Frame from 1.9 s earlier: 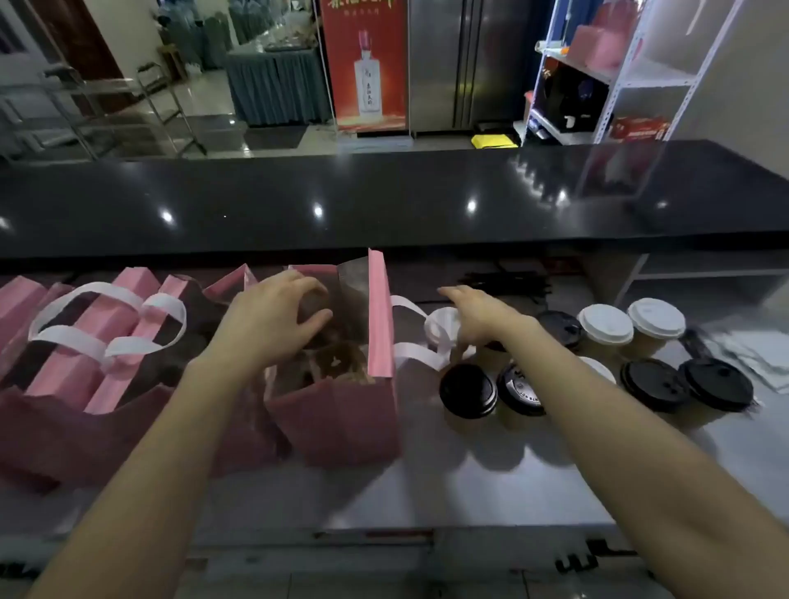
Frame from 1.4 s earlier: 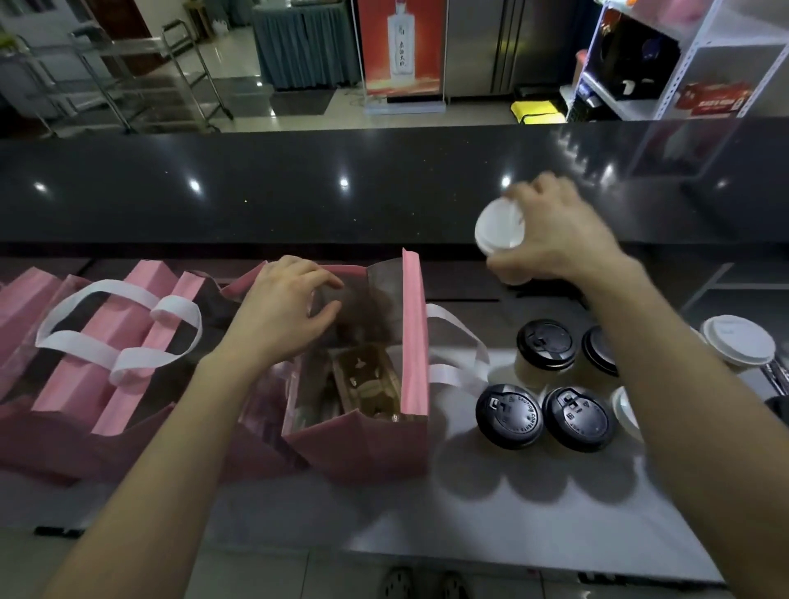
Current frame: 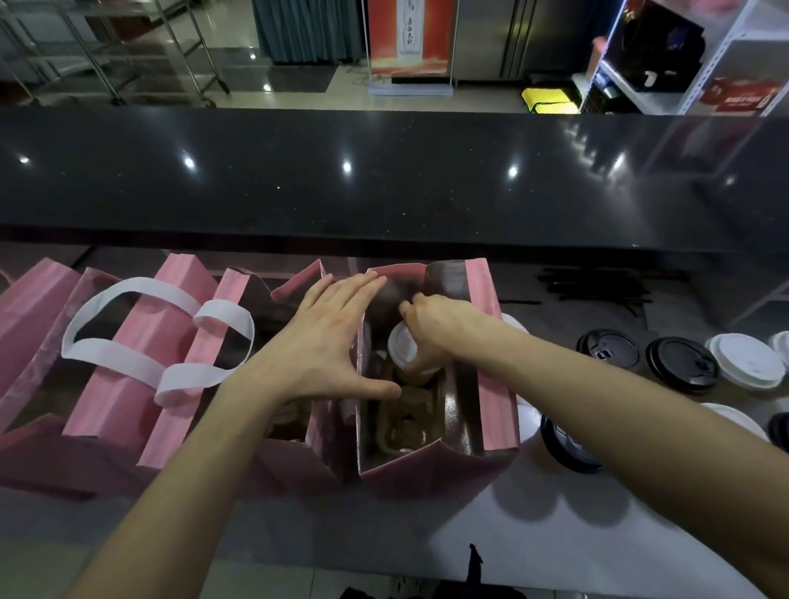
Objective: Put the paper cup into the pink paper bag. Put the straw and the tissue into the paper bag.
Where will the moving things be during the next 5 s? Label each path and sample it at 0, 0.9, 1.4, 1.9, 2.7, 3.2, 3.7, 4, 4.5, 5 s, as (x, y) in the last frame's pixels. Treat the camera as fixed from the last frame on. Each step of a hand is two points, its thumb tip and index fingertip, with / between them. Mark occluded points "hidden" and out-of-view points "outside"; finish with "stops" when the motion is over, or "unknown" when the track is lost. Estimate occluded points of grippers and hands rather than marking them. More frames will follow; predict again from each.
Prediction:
black-lidded paper cup: (567, 446) (578, 443) (648, 360) (436, 340) (409, 429) (435, 426) hidden hidden hidden hidden
pink bag with white handles: (432, 389) (389, 381) (387, 376) (416, 386) (430, 380) (421, 391) (386, 382) stops
left hand: (401, 385)/(384, 269) (482, 350)/(482, 309) (418, 367)/(411, 333) (422, 448)/(374, 339) (433, 485)/(381, 333) (421, 402)/(408, 341) (672, 348)/(658, 295) (779, 350)/(752, 303) outside outside
right hand: (402, 366)/(404, 310) (585, 434)/(586, 387) (610, 371)/(636, 312) (419, 367)/(421, 286) (428, 441)/(389, 386) (457, 329)/(436, 323) (781, 354)/(761, 348) outside outside outside

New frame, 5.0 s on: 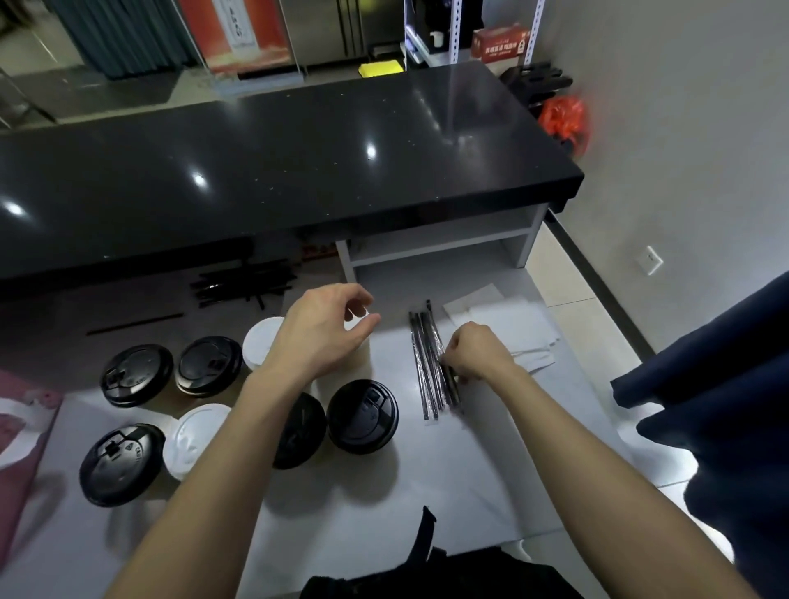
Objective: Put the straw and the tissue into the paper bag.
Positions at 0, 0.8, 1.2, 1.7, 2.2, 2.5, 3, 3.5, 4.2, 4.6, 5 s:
pink bag with white handles: (22, 451) (22, 451) (22, 451) (22, 451) (22, 451) (22, 451) (22, 451) (22, 451) (22, 451) (22, 451) outside
wrapped black straws: (444, 356) (389, 314) (397, 316) (408, 302) (420, 290) (441, 275) (436, 269) (417, 257) (304, 250) (84, 246) outside
white tissue: (515, 327) (515, 327) (515, 327) (515, 327) (494, 319) (489, 312) (474, 306) (482, 294) (344, 281) (149, 294) outside
left hand: (376, 313)/(372, 303) (387, 291)/(388, 295) (397, 293)/(398, 295) (411, 281)/(415, 294) (436, 277)/(436, 292) (469, 302)/(464, 267) (448, 283)/(447, 278) (425, 251)/(426, 263) (317, 252)/(317, 245) outside/(17, 252) outside
right hand: (447, 360)/(455, 364) (454, 354)/(453, 362) (449, 325)/(448, 330) (467, 310)/(466, 316) (499, 328)/(497, 331) (514, 303)/(509, 308) (502, 306)/(499, 303) (506, 289)/(509, 296) (341, 284)/(365, 295) (145, 278)/(176, 290) outside

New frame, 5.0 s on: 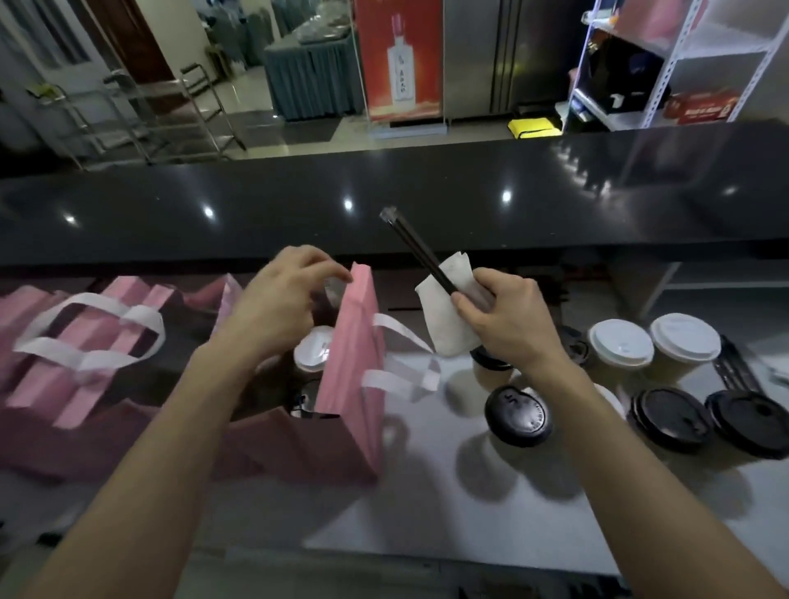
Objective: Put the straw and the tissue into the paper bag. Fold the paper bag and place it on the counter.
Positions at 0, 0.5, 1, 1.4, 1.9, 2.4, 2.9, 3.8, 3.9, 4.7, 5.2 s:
pink bag with white handles: (314, 389) (324, 392) (353, 369) (359, 364) (350, 362) (335, 359) (356, 369) (363, 361) stops
wrapped black straws: (429, 262) (455, 258) (480, 200) (411, 191) (360, 308) hidden hidden hidden hidden hidden hidden
white tissue: (449, 306) (465, 303) (490, 249) (412, 245) (368, 315) hidden hidden hidden hidden hidden hidden
left hand: (306, 298)/(348, 275) (365, 295)/(371, 297) (375, 264)/(371, 253) (346, 289)/(345, 246) (300, 367)/(311, 273) (302, 348)/(314, 285) (290, 396)/(295, 321) (309, 355)/(312, 339) (315, 350)/(312, 327) (317, 321)/(299, 306) (324, 327)/(304, 311)
right hand: (458, 297)/(490, 312) (484, 292)/(515, 313) (511, 244)/(528, 266) (437, 241)/(446, 254) (397, 308)/(396, 310) (380, 313)/(385, 312) (421, 382)/(446, 333) (433, 352)/(435, 319) (432, 356)/(434, 313) (450, 328)/(445, 296) (423, 325)/(443, 318)

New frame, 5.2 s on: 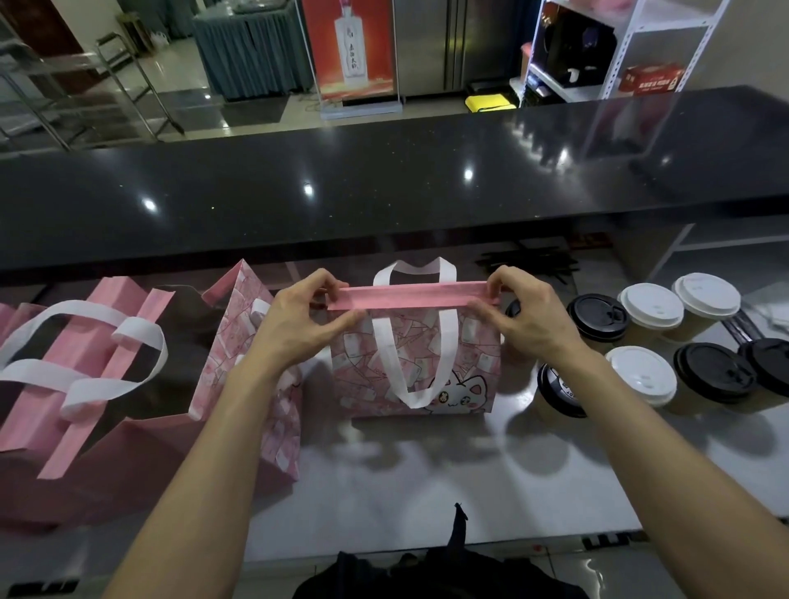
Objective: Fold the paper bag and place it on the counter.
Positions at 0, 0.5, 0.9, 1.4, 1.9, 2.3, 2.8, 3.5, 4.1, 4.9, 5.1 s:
pink bag with white handles: (415, 348) (416, 354) (415, 355) (414, 358) (407, 355) (410, 358) (417, 373) (408, 351) (480, 253) (713, 98) (706, 120)
left hand: (363, 315)/(337, 299) (349, 317)/(338, 313) (403, 324)/(397, 306) (373, 309)/(373, 306) (321, 307)/(347, 302) (337, 288)/(348, 246) (350, 413)/(349, 362) (416, 464)/(362, 362) (480, 379)/(428, 237) (768, 157)/(755, 42) (752, 183)/(732, 90)
right hand: (470, 305)/(489, 295) (474, 307)/(482, 307) (420, 325)/(430, 306) (437, 313)/(447, 313) (480, 317)/(480, 314) (478, 347)/(479, 347) (458, 440)/(483, 383) (424, 454)/(453, 351) (496, 386)/(558, 243) outside (784, 176)/outside

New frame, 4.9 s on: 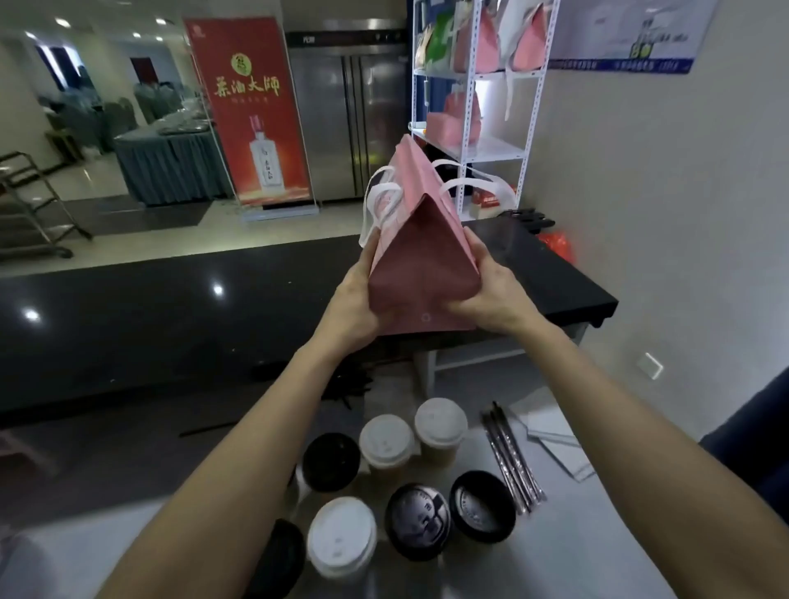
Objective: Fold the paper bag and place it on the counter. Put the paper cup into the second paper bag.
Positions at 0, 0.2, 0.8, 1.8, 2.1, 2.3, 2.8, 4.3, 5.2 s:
pink bag with white handles: (422, 245) (442, 255) (463, 250) (453, 248) stops
pink bag with white handles: outside outside outside outside outside outside outside (92, 519) (37, 532)
black-lidded paper cup: (231, 500) (231, 500) (231, 500) (231, 500) (231, 500) (231, 500) (231, 500) (250, 480) outside
left hand: (418, 310)/(378, 223) (438, 323)/(409, 246) (476, 315)/(435, 249) (51, 527)/(56, 469) outside outside outside (2, 495)/outside outside
right hand: (435, 304)/(462, 225) (455, 318)/(482, 245) (494, 307)/(509, 248) (171, 513)/(192, 449) outside outside outside (232, 512)/(268, 449) outside

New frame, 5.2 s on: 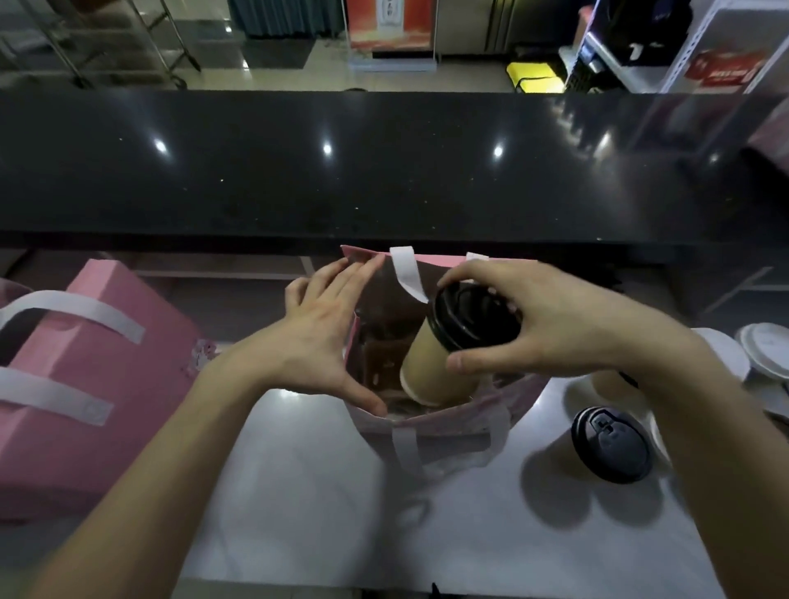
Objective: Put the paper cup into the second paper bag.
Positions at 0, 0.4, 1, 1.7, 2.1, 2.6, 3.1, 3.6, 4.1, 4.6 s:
pink bag with white handles: (438, 364) (435, 357) (433, 355) (445, 381) (468, 390) (468, 380) (451, 365) (444, 349) (450, 349) (449, 355)
black-lidded paper cup: (459, 340) (426, 331) (387, 359) (400, 353) stops
black-lidded paper cup: (609, 446) (609, 446) (609, 446) (609, 446) (610, 448) (667, 298) (491, 309) (455, 313) (457, 337) (458, 363)
left hand: (384, 412)/(382, 254) (384, 420)/(375, 254) (381, 419)/(369, 254) (425, 316)/(424, 286) (558, 352)/(549, 315) (475, 333)/(473, 298) (415, 371)/(423, 282) (419, 391)/(425, 237) (415, 403)/(419, 237) (417, 411)/(422, 241)
right hand: (449, 369)/(437, 290) (433, 369)/(407, 286) (404, 389)/(377, 330) (505, 311)/(490, 293) (594, 478)/(589, 390) (641, 320)/(644, 228) (475, 340)/(460, 263) (464, 346)/(432, 268) (470, 355)/(440, 291) (479, 347)/(437, 302)

